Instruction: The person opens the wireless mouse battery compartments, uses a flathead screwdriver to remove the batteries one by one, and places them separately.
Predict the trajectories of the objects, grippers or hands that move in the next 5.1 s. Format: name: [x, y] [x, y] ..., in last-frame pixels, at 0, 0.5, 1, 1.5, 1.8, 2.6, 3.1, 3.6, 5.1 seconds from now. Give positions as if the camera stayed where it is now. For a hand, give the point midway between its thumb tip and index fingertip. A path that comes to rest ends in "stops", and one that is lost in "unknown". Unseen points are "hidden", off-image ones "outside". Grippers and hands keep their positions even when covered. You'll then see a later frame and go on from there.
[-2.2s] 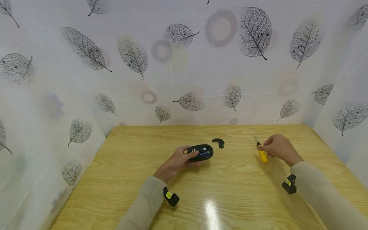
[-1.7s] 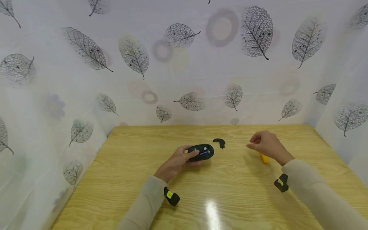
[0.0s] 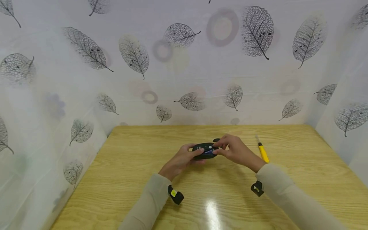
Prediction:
blue battery: [209, 152] [209, 152] [209, 153] [210, 153] [210, 153] [211, 153] [212, 150] [218, 147] [236, 150]
right hand: [213, 150] [213, 152] [213, 154] [213, 154] [214, 154] [215, 151] [217, 149] [223, 145] [240, 149]

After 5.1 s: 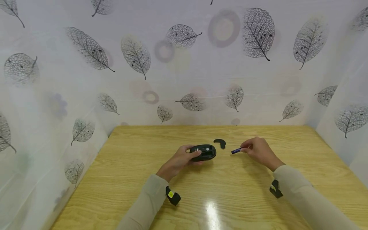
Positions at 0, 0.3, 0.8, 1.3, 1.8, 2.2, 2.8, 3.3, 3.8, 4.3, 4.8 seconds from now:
black wireless mouse: [203, 153] [203, 153] [203, 153] [203, 152] [203, 152] [202, 152] [201, 153] [195, 157] [191, 161] stops
left hand: [199, 150] [199, 150] [199, 150] [199, 149] [199, 149] [199, 149] [198, 149] [192, 154] [187, 158] stops
right hand: [241, 149] [242, 150] [244, 153] [244, 153] [244, 154] [245, 154] [246, 150] stops

